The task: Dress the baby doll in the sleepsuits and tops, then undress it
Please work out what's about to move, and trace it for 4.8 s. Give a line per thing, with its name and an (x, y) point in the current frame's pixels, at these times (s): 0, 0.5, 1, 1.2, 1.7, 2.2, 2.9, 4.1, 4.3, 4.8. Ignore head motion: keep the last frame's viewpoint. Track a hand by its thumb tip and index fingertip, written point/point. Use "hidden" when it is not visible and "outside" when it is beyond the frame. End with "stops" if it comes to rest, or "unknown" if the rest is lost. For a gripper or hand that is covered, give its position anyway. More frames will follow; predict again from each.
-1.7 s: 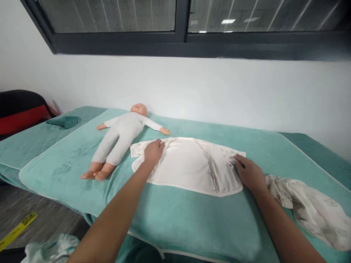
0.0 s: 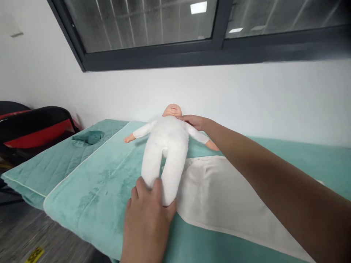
baby doll: (168, 139) (263, 179) (255, 185) (253, 186) (246, 187) (252, 189) (246, 188) (245, 178) (241, 183) (245, 189)
white printed baby top: (225, 197) (225, 197) (225, 197) (225, 197) (212, 199) (213, 200) (214, 196) (215, 197) (215, 180) (276, 186)
left hand: (169, 199)/(160, 193) outside outside/(257, 239) (224, 205)/(223, 193) (202, 169)/(196, 165) (192, 165)/(193, 162) (192, 166)/(191, 162) (204, 172)/(201, 175) (212, 167)/(212, 171) (282, 202)/(284, 197)
right hand: (177, 119)/(173, 124) (263, 142)/(247, 144) (247, 147)/(241, 136) (230, 145)/(226, 130) (202, 158)/(199, 153) (206, 161)/(208, 159) (207, 163)/(209, 161) (263, 165)/(264, 158) (260, 171)/(257, 159) (258, 174)/(253, 159)

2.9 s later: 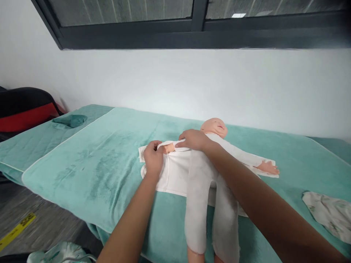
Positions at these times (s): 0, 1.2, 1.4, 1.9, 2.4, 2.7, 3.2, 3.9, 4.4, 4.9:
baby doll: (207, 167) (208, 159) (202, 162) (205, 168) (201, 167) (201, 167) (201, 167) (201, 167) (201, 167) (193, 157)
white printed baby top: (175, 172) (177, 173) (176, 158) (200, 153) (201, 152) (198, 162) (189, 165) (186, 164) (183, 156) (188, 151)
left hand: (162, 148)/(162, 144) (172, 153)/(171, 156) (177, 148)/(178, 152) (210, 168)/(216, 166) (213, 174)/(204, 161) (209, 194)/(205, 179) (189, 200)/(193, 199) (182, 205)/(185, 205) (219, 166)/(220, 169) (233, 154)/(234, 150)
right hand: (176, 146)/(180, 145) (221, 147)/(228, 142) (217, 151)/(221, 143) (214, 153)/(217, 143) (222, 150)/(221, 150) (223, 151)/(221, 150) (194, 138)/(197, 132) (213, 143)/(212, 139) (237, 167)/(243, 165) (243, 163)/(245, 168)

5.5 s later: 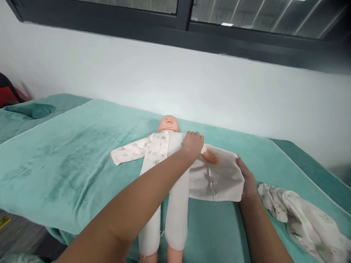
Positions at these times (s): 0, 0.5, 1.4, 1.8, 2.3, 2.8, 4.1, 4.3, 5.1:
baby doll: (166, 154) (165, 153) (169, 167) stops
white printed baby top: (206, 174) (204, 172) (174, 164) (170, 165) stops
left hand: (199, 150)/(200, 144) (196, 148)/(196, 140) (165, 139)/(171, 138) (163, 141)/(169, 139) (153, 141)/(158, 139) (163, 136)/(163, 135) (166, 132)/(166, 132) (165, 132)/(166, 132) (162, 135)/(166, 132)
right hand: (235, 159)/(224, 157) (245, 169)/(226, 158) (213, 194)/(199, 172) (189, 194)/(189, 195) (207, 174)/(208, 172) (168, 136)/(174, 143) (167, 134)/(168, 133) (165, 135)/(166, 133) (170, 136)/(170, 136)

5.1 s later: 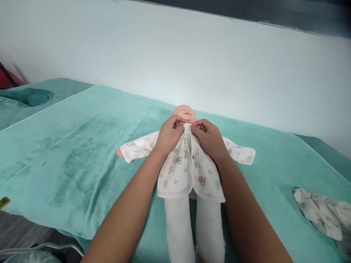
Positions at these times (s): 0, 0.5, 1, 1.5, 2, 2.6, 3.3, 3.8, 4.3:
left hand: (181, 128)/(187, 124) (184, 124)/(187, 127) (183, 126)/(189, 123) (179, 127)/(190, 124) (180, 125)/(189, 125) (186, 130)/(184, 137) (190, 136)/(189, 139) stops
right hand: (192, 129)/(191, 129) (192, 130)/(189, 132) (192, 130)/(186, 135) (192, 130)/(187, 135) (193, 131)/(187, 132) (189, 145)/(200, 148) (194, 140)/(194, 144) (196, 137)/(193, 139) (192, 142)/(192, 137)

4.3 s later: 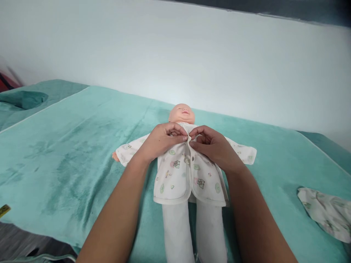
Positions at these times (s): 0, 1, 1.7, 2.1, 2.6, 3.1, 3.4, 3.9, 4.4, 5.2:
white printed baby top: (189, 165) (189, 165) (184, 167) (186, 171) (187, 168) (190, 166) stops
left hand: (190, 138)/(187, 139) (188, 137)/(189, 138) (191, 155)/(184, 163) (189, 164)/(186, 167) (185, 140)/(186, 140) (189, 138)/(187, 141) (189, 138)/(186, 140) (189, 138)/(185, 142) (187, 137)/(184, 142) (190, 139)/(191, 137)
right hand: (190, 144)/(190, 138) (191, 139)/(192, 138) (187, 171)/(201, 175) (191, 162)/(203, 172) (186, 153)/(193, 149) (193, 140)/(192, 145) (191, 140)/(191, 144) (191, 141)/(190, 143) (191, 142)/(190, 144) (192, 138)/(191, 143)

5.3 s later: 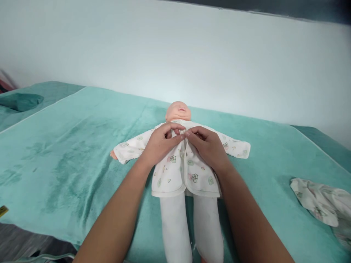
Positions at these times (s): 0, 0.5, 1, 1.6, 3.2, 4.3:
baby doll: (185, 161) (185, 161) (185, 161) (185, 161) (187, 165) (183, 142)
white printed baby top: (185, 160) (184, 158) (183, 158) (184, 160) (220, 140) (220, 140)
crumpled white printed baby pants: (323, 203) (323, 203) (323, 203) (323, 203) (322, 247) (228, 173)
left hand: (185, 135)/(185, 130) (180, 121)/(179, 126) (179, 122)/(179, 125) (182, 130)/(183, 137) (180, 200)/(165, 173) (175, 176)/(171, 162)
right hand: (185, 134)/(186, 139) (182, 121)/(182, 125) (182, 124)/(183, 126) (183, 126)/(184, 132) (296, 203)/(281, 193) (235, 158)/(232, 159)

